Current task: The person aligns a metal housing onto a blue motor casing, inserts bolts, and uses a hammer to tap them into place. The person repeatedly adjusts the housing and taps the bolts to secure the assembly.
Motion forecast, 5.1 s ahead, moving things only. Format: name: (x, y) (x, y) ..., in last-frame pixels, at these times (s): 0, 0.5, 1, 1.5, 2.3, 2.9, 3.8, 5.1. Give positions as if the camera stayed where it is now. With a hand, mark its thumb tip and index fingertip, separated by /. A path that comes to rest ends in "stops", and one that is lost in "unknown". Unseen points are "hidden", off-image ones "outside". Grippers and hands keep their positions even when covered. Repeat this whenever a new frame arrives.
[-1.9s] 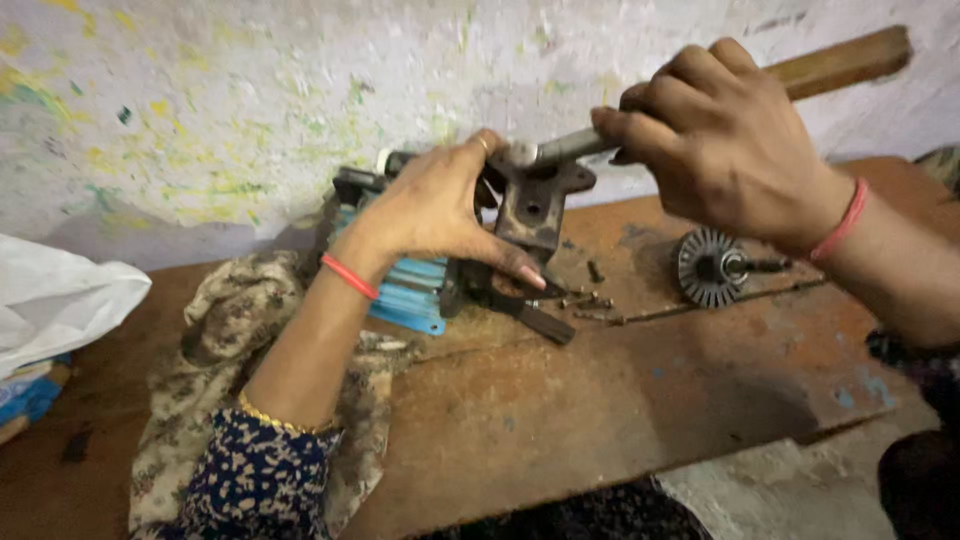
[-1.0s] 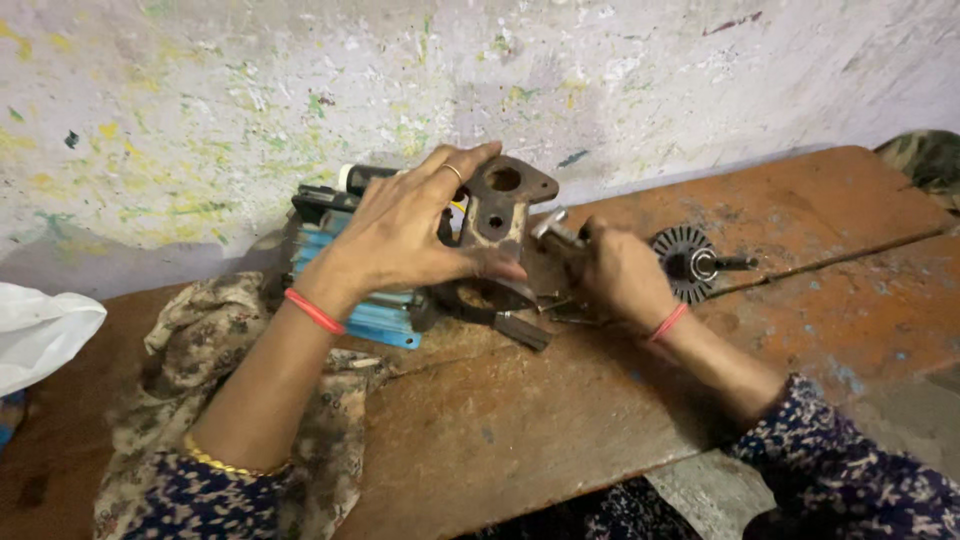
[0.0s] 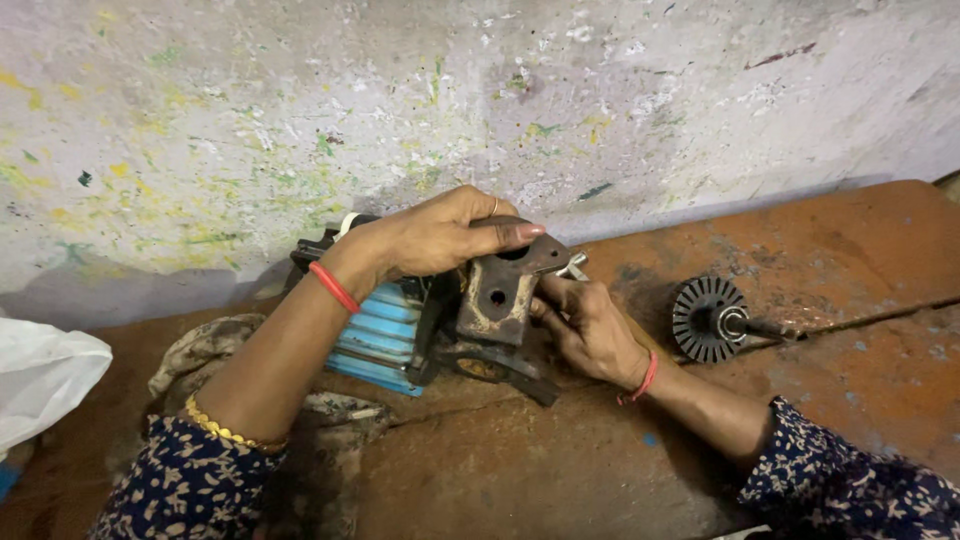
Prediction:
rusty metal pump housing: (497, 303) (499, 300) (503, 303) (505, 305) (509, 303) (511, 303) (541, 267) (525, 262)
blue finned motor casing: (375, 320) (378, 323) (380, 324) (377, 327) (380, 331) (383, 328) (369, 339) (372, 334)
left hand: (532, 235)/(514, 268) (532, 234)/(521, 265) (536, 235)/(509, 270) (534, 239)/(517, 271) (537, 243)/(506, 277) (539, 235)/(476, 261) (394, 224)/(388, 229) (409, 221)/(394, 225)
right hand: (533, 305)/(540, 301) (539, 311)/(538, 298) (543, 313)/(544, 301) (534, 302)/(520, 305) (547, 316)/(540, 296) (535, 300)/(520, 301) (537, 275)/(526, 259) (514, 262)/(507, 236)

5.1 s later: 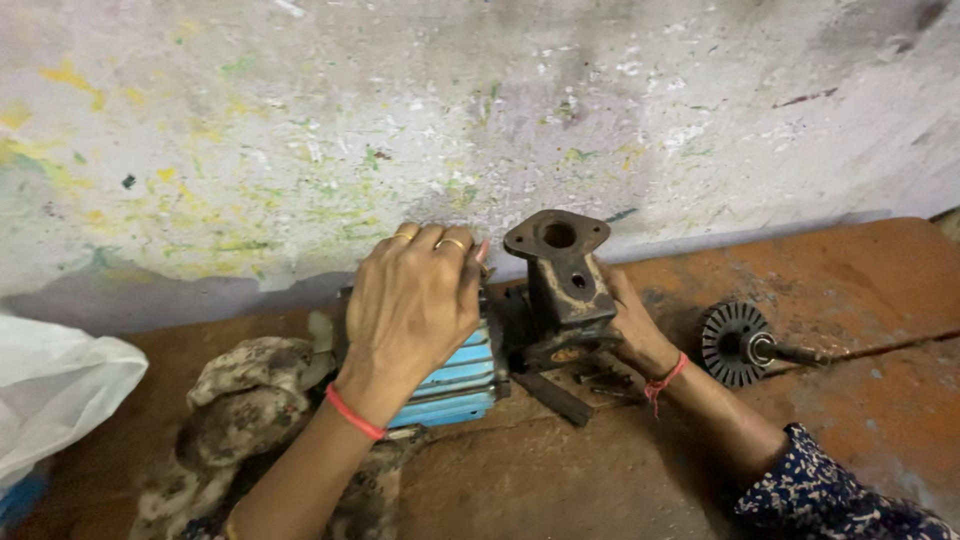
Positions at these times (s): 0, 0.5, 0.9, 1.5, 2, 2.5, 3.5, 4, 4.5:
right hand: (559, 291)/(551, 263) (574, 267)/(540, 256) (557, 299)/(543, 277) (550, 301)/(544, 282) (559, 303)/(553, 284) (550, 291)/(541, 278) (548, 295)/(543, 268) (543, 304)/(542, 274) (552, 300)/(545, 276)

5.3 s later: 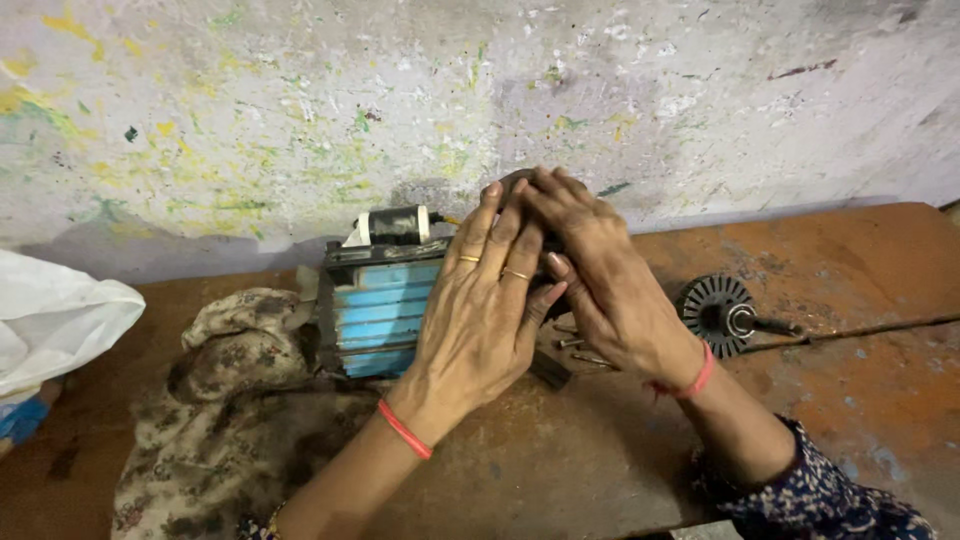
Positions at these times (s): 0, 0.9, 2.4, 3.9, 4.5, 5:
rusty metal pump housing: (543, 252) (553, 256) (541, 290) (539, 273) (539, 291) (539, 291)
blue finned motor casing: (390, 307) (389, 310) (387, 294) (397, 287) (403, 299) (403, 299)
left hand: (561, 286)/(536, 208) (557, 269)/(538, 200) (560, 335)/(528, 235) (546, 363)/(564, 339) (548, 389)/(570, 335) (570, 365)/(518, 182)
right hand: (555, 253)/(536, 185) (560, 275)/(551, 194) (568, 292)/(607, 227) (558, 281)/(538, 278) (574, 317)/(556, 207) (533, 333)/(521, 205)

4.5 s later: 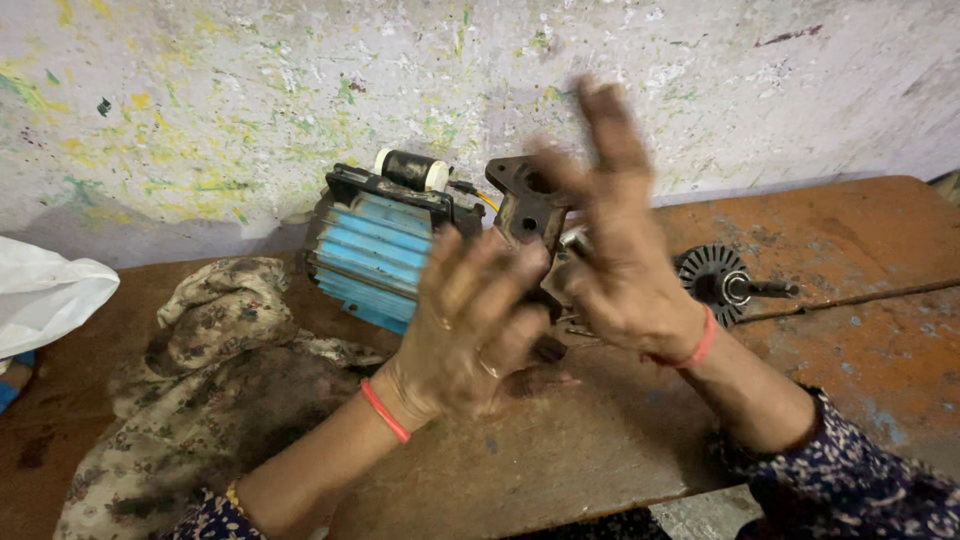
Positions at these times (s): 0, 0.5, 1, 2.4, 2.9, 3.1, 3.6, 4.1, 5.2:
left hand: (539, 348)/(559, 289) (558, 311)/(501, 125) (568, 346)/(534, 239) (537, 337)/(537, 312) (533, 336)/(546, 300) (540, 335)/(546, 307) (538, 335)/(542, 315) (540, 349)/(527, 338) (566, 211)/(585, 162)
right hand: (562, 259)/(540, 146) (520, 279)/(504, 148) (633, 195)/(626, 136) (547, 254)/(535, 230) (547, 244)/(526, 240) (552, 257)/(552, 224) (556, 251)/(546, 223) (556, 254)/(540, 242) (559, 256)/(548, 236)

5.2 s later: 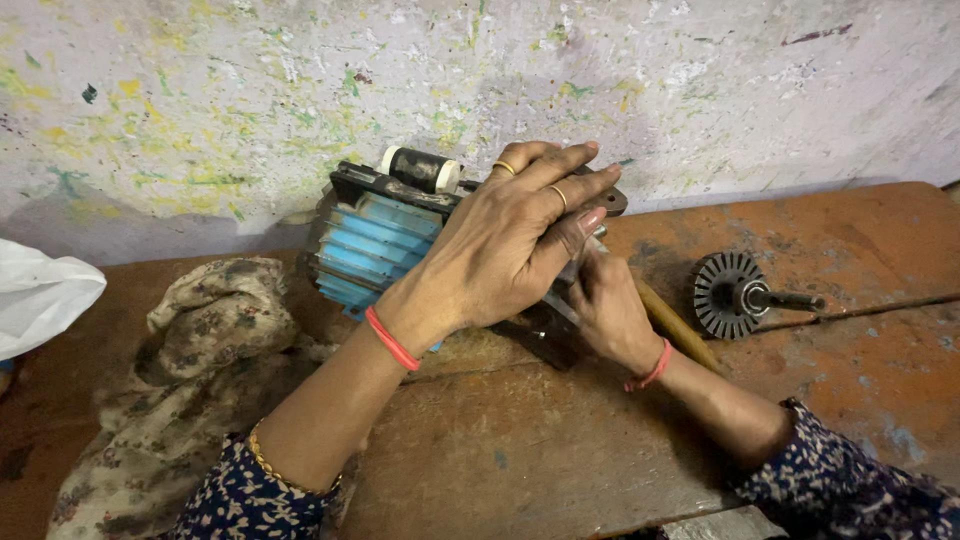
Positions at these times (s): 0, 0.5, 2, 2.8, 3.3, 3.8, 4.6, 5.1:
rusty metal pump housing: (561, 255) (554, 246) (566, 228) (564, 228) (570, 229) (567, 225) stops
left hand: (590, 224)/(609, 173) (604, 292)/(607, 184) (621, 226)/(588, 150) (626, 226)/(592, 147) (610, 217)/(596, 149) stops
right hand: (574, 267)/(563, 246) (551, 286)/(548, 252) (559, 294)/(578, 329) (563, 306)/(553, 291) (560, 302)/(567, 305) (560, 297)/(569, 321) (555, 299)/(564, 306) (563, 299)/(561, 312)

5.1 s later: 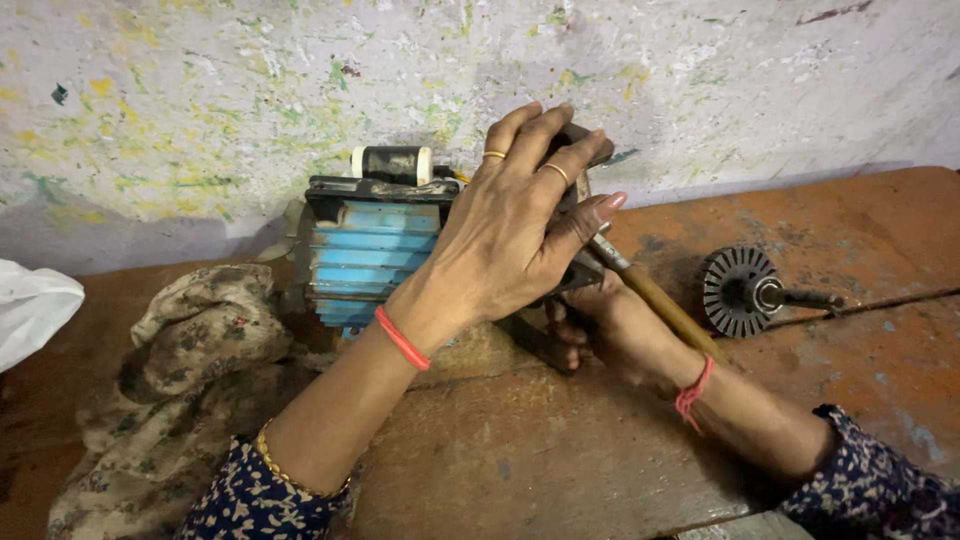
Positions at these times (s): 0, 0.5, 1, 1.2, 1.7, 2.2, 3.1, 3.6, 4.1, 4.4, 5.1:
right hand: (566, 299)/(565, 313) (564, 295)/(571, 320) (565, 308)/(584, 314) (559, 298)/(574, 329) (564, 305)/(585, 310) (557, 293)/(562, 320) (564, 302)/(590, 320) (571, 297)/(572, 314) (564, 290)/(567, 318) (571, 295)/(577, 321) (564, 295)/(565, 309)

